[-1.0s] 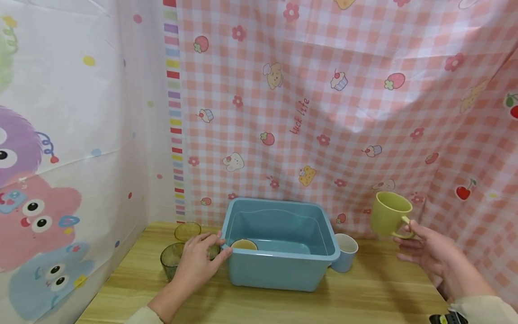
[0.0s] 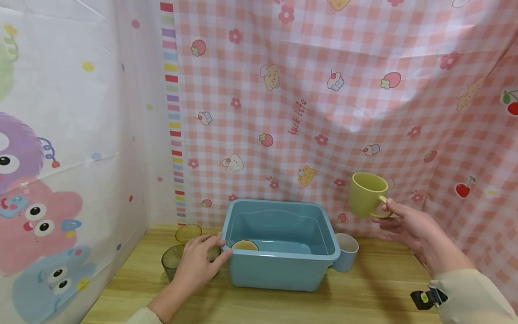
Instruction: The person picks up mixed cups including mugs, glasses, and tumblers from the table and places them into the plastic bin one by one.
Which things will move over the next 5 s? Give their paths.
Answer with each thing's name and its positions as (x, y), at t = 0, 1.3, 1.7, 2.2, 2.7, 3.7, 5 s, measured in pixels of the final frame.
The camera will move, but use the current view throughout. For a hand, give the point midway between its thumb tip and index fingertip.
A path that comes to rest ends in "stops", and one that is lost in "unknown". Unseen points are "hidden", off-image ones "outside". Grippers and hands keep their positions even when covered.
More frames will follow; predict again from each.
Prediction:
yellow-green mug: (367, 194) (332, 186) (324, 187) (313, 189) (302, 192) (287, 199) (277, 206)
right hand: (377, 204) (342, 194) (334, 195) (324, 197) (314, 198) (300, 204) (290, 210)

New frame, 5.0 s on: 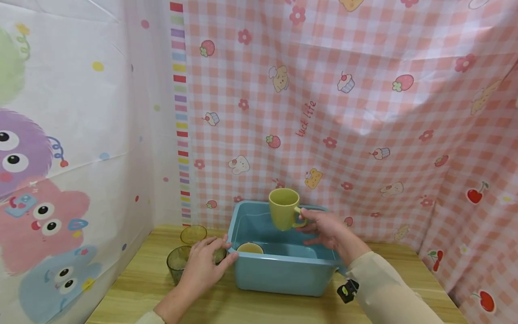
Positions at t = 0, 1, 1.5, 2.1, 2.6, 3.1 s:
yellow-green mug: (283, 209) (270, 222) (265, 227) (263, 234) (263, 236) (261, 238)
right hand: (297, 213) (283, 224) (277, 227) (275, 231) (273, 234) (270, 239)

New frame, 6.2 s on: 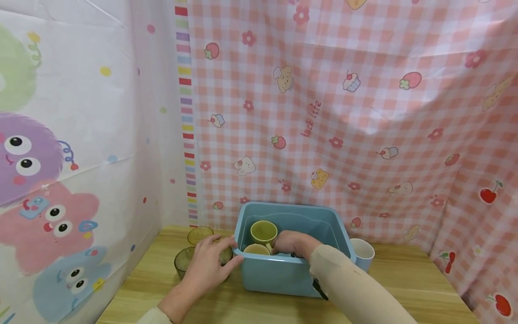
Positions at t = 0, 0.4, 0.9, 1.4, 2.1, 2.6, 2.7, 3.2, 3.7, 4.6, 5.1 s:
right hand: (272, 249) (274, 237) (286, 219) (307, 213) (335, 205) (352, 203) (355, 204) (370, 206) (388, 212) (399, 222) (384, 231)

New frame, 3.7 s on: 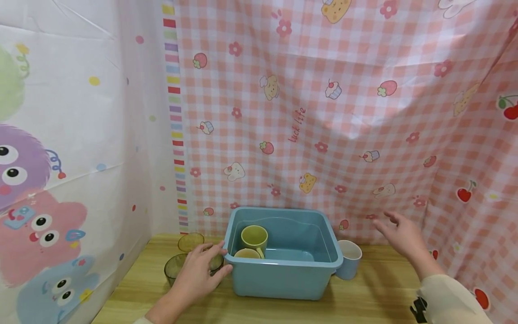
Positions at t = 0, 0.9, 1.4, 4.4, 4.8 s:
right hand: (372, 213) (383, 223) (370, 231) (347, 253) (353, 259)

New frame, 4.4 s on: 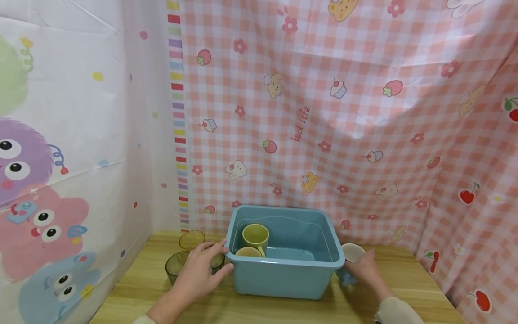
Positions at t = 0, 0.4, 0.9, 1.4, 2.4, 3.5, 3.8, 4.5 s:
light blue mug with white inside: (350, 263) (354, 265) (358, 269) (362, 270) (362, 271) (366, 266) (371, 262) (377, 248)
right hand: (349, 253) (354, 260) (364, 262) (371, 275) (370, 276) (373, 267) (376, 266) (383, 253)

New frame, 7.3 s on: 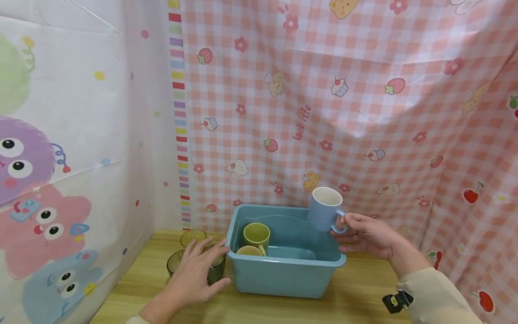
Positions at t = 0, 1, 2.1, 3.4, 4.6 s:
light blue mug with white inside: (325, 209) (299, 223) (286, 237) (282, 247) (280, 253)
right hand: (337, 218) (316, 226) (305, 236) (299, 244) (300, 251)

